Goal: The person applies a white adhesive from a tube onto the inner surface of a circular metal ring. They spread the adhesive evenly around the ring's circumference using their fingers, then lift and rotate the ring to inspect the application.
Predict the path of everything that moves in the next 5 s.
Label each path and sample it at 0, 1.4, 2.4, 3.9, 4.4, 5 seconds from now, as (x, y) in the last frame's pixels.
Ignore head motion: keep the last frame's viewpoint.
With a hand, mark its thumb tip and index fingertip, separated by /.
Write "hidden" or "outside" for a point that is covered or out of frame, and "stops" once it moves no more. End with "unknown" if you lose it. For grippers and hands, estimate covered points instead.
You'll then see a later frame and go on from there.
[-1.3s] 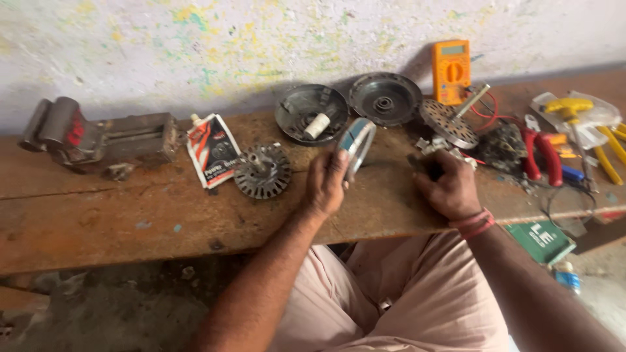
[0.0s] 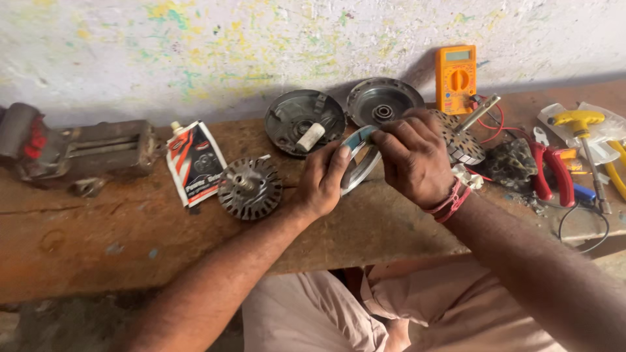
small green sandpaper piece: (372, 141) (360, 152) (364, 151) (387, 147) (372, 155) (380, 145)
left hand: (344, 148)/(353, 161) (340, 150)/(347, 168) (338, 150)/(345, 163) (335, 160)/(344, 172) (343, 156)/(349, 172) (339, 155)/(354, 161)
right hand: (382, 145)/(375, 134) (385, 155)/(365, 142) (380, 153)/(368, 143) (398, 145)/(386, 137) (387, 146)/(375, 142) (392, 139)/(379, 134)

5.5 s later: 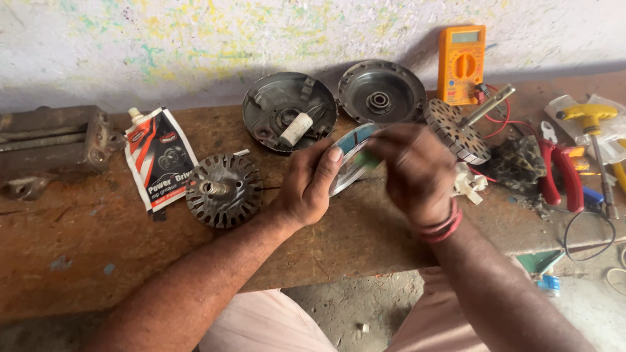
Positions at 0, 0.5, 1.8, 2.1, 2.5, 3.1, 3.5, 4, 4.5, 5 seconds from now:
small green sandpaper piece: (366, 159) (355, 157) (365, 163) (381, 139) (386, 142) (351, 168) (354, 165) (360, 159) (390, 135) (422, 127)
left hand: (336, 149)/(339, 170) (337, 148)/(345, 166) (336, 152)/(339, 171) (332, 149)/(339, 168) (335, 147)/(340, 170) (339, 151)/(345, 169) (339, 150)/(341, 171) (337, 148)/(346, 167) (351, 135)/(353, 143) (340, 135)/(353, 128)
right hand: (384, 142)/(373, 141) (380, 151)/(370, 144) (391, 147)/(376, 145) (398, 136)/(384, 128) (401, 134)/(387, 127) (381, 156)/(368, 150) (388, 149)/(374, 147) (385, 149)/(372, 145) (388, 144)/(392, 136) (410, 131)/(418, 137)

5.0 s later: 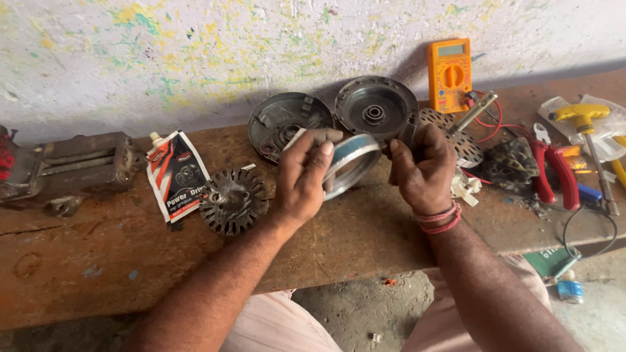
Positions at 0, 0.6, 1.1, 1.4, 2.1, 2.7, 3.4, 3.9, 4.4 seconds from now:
metal ring with blue outer band: (350, 165) (346, 167) (338, 158) (340, 156) (339, 159) stops
small green sandpaper piece: (406, 137) (384, 136) (356, 134) (359, 132) hidden hidden (358, 139) hidden hidden
left hand: (327, 148)/(339, 141) (329, 156)/(333, 174) (324, 146)/(332, 168) (327, 149)/(341, 169) (324, 147)/(339, 171) (324, 149)/(335, 174) stops
right hand: (395, 141)/(402, 146) (379, 134)/(388, 132) (367, 137)/(358, 131) (367, 131)/(359, 126) (359, 157)/(348, 150) (352, 156)/(347, 145) (358, 141)/(348, 135) (358, 143)/(353, 140) (346, 161)/(342, 151)

